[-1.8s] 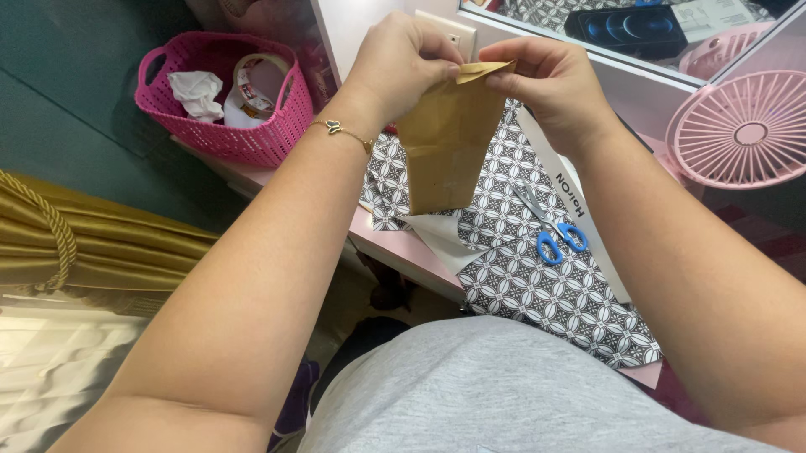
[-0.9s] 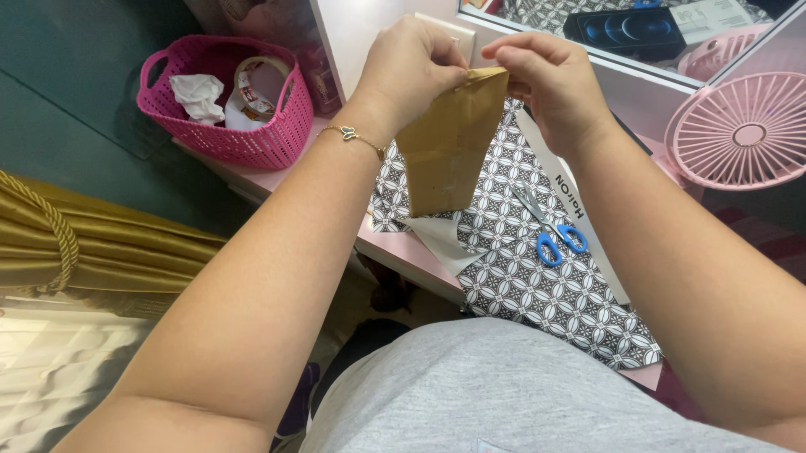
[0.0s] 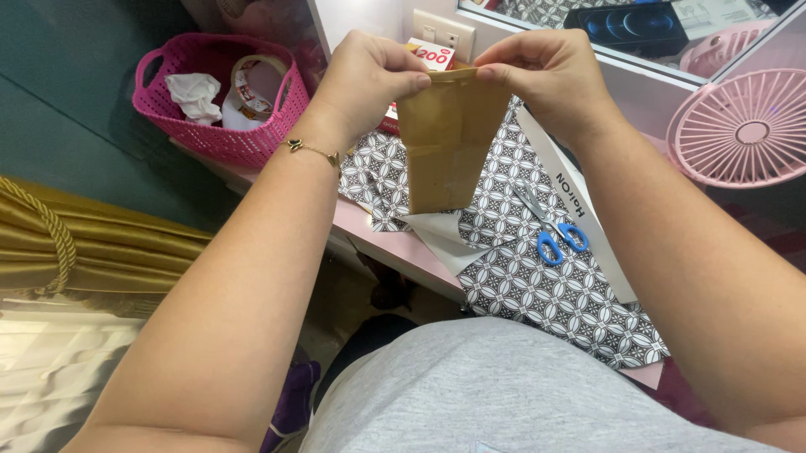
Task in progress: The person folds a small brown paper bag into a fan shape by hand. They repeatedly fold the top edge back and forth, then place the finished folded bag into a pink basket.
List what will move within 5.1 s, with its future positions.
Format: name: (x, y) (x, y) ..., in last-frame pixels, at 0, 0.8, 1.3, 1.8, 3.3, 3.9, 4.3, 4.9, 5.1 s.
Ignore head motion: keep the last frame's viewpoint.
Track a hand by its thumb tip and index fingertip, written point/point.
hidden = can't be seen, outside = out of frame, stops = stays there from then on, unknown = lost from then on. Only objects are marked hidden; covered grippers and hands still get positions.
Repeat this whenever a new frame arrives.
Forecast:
brown paper bag: (451, 141) (465, 146) (464, 146) (456, 149) (452, 155) (456, 157) stops
left hand: (427, 80)/(429, 75) (450, 76)/(447, 82) (442, 91)/(446, 87) (435, 98)/(442, 80) (439, 103)/(446, 79) (449, 109)/(451, 70) (450, 121)/(447, 88) (441, 111)/(434, 78) (439, 109)/(430, 79)
right hand: (486, 75)/(482, 66) (477, 67)/(479, 64) (472, 77)/(474, 81) (461, 81)/(457, 78) (457, 107)/(449, 89) (457, 90)/(451, 88) (460, 107)/(458, 105) (465, 101)/(450, 96) (464, 102)/(452, 98)

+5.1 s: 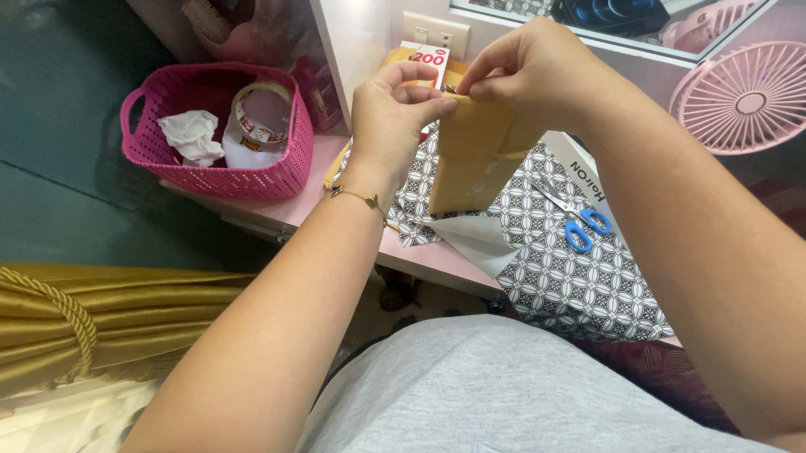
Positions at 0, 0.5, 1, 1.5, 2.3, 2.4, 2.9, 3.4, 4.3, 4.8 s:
brown paper bag: (479, 154) (477, 153) (475, 135) (479, 139) (479, 147) (482, 148) (512, 135) (509, 144) (502, 149) (501, 152)
left hand: (451, 103)/(438, 72) (455, 103)/(455, 96) (444, 79)/(441, 73) (468, 88)/(479, 68) (472, 94)/(475, 74) (478, 93)/(480, 72) (506, 92)/(506, 75) (511, 87)/(513, 73) (485, 95)/(482, 89) (490, 90)/(489, 93)
right hand: (478, 94)/(464, 90) (462, 112)/(465, 98) (513, 85)/(499, 70) (509, 76)/(499, 70) (515, 89)/(506, 87) (524, 92)/(516, 87) (568, 76)/(558, 69) (549, 95)/(536, 69) (519, 104)/(513, 89) (509, 103)/(508, 109)

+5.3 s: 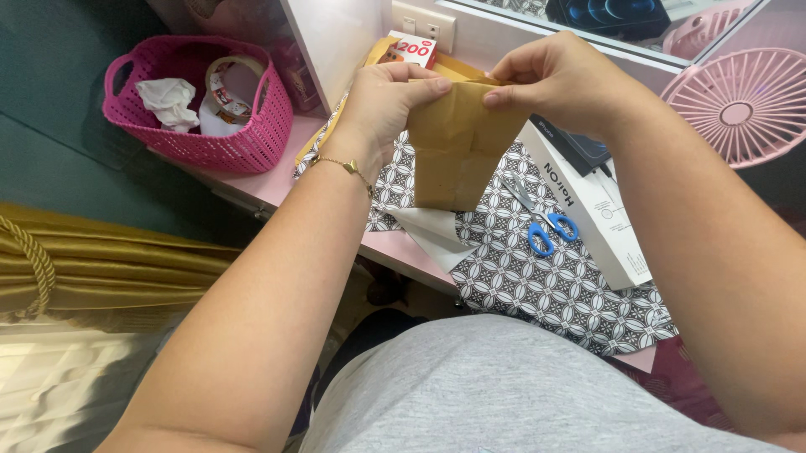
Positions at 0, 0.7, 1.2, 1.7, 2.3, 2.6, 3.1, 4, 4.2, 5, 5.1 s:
blue-handled scissors: (539, 220) (539, 220) (539, 220) (539, 220) (539, 220) (539, 220) (539, 220) (538, 217) (537, 220) (561, 98) (555, 98)
left hand: (444, 81)/(443, 82) (468, 88)/(474, 78) (488, 92)/(483, 92) (490, 90)/(485, 85) (467, 95)/(462, 81) (465, 96)/(454, 86) (449, 79)/(458, 74) (449, 85)/(452, 82) stops
right hand: (487, 100)/(483, 91) (511, 95)/(506, 60) (511, 93)/(509, 79) (505, 92)/(504, 86) (504, 92)/(498, 85) (490, 89)/(490, 87) (505, 81)/(499, 80) (545, 244)/(553, 219) (543, 247)/(545, 220) (588, 118)/(570, 90) (579, 118)/(561, 94)

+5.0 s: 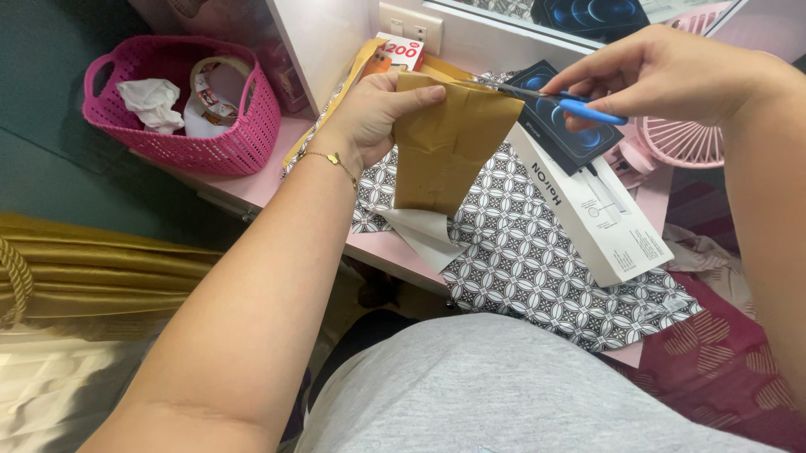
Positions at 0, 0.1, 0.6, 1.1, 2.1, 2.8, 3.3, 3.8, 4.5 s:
blue-handled scissors: (544, 98) (538, 98) (527, 97) (524, 96) (511, 198) (508, 210) stops
left hand: (434, 88)/(443, 85) (434, 88)/(443, 84) (431, 87)/(442, 82) (429, 87)/(440, 83) (431, 84)/(438, 82) (440, 88)/(447, 85) (418, 86)/(447, 73) (401, 91)/(436, 73) (411, 79)/(427, 75)
right hand: (571, 118)/(554, 90) (563, 118)/(545, 94) (557, 114)/(531, 89) (558, 113)/(526, 92) (508, 212)/(518, 191) (476, 88)/(470, 79) (463, 89)/(460, 80) (456, 89)/(452, 83) (467, 88)/(455, 74)

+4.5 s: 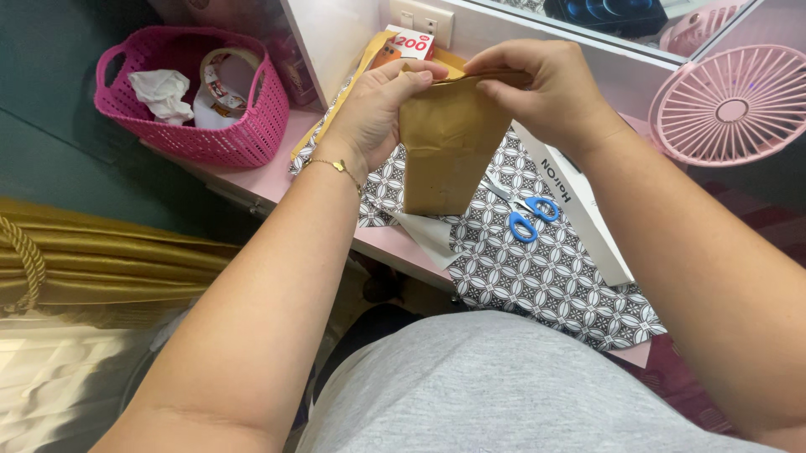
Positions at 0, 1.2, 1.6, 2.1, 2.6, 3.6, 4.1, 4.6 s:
left hand: (425, 74)/(441, 71) (425, 91)/(436, 73) (422, 91)/(440, 69) (427, 85)/(439, 77) (443, 93)/(447, 84) (429, 85)/(431, 80) (432, 74)/(434, 67) (444, 96)/(445, 90)
right hand: (482, 84)/(469, 71) (479, 96)/(478, 82) (484, 94)/(480, 85) (466, 93)/(465, 78) (462, 94)/(465, 87) (487, 99)/(487, 75) (494, 69)/(483, 54) (483, 99)/(481, 83)

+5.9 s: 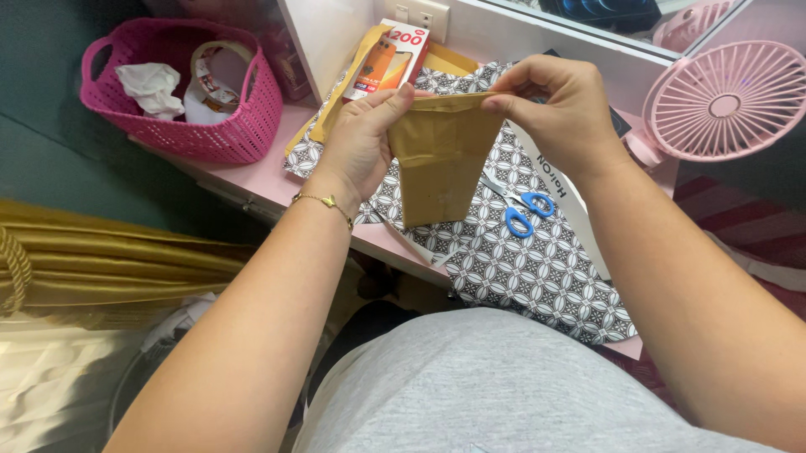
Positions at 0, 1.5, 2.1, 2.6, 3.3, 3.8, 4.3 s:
brown paper bag: (441, 157) (429, 171) (424, 168) (432, 172) (434, 173) (444, 163) (449, 162)
left hand: (403, 87)/(428, 98) (387, 104)/(385, 114) (388, 108)/(393, 101) (409, 132)/(407, 113) (408, 121)/(408, 117) (422, 124)/(421, 88) (427, 113)/(426, 77)
right hand: (489, 104)/(495, 98) (420, 102)/(428, 103) (415, 105)/(443, 104) (415, 136)/(452, 124) (428, 137)/(453, 132) (443, 113)/(444, 116) (455, 114)/(459, 115)

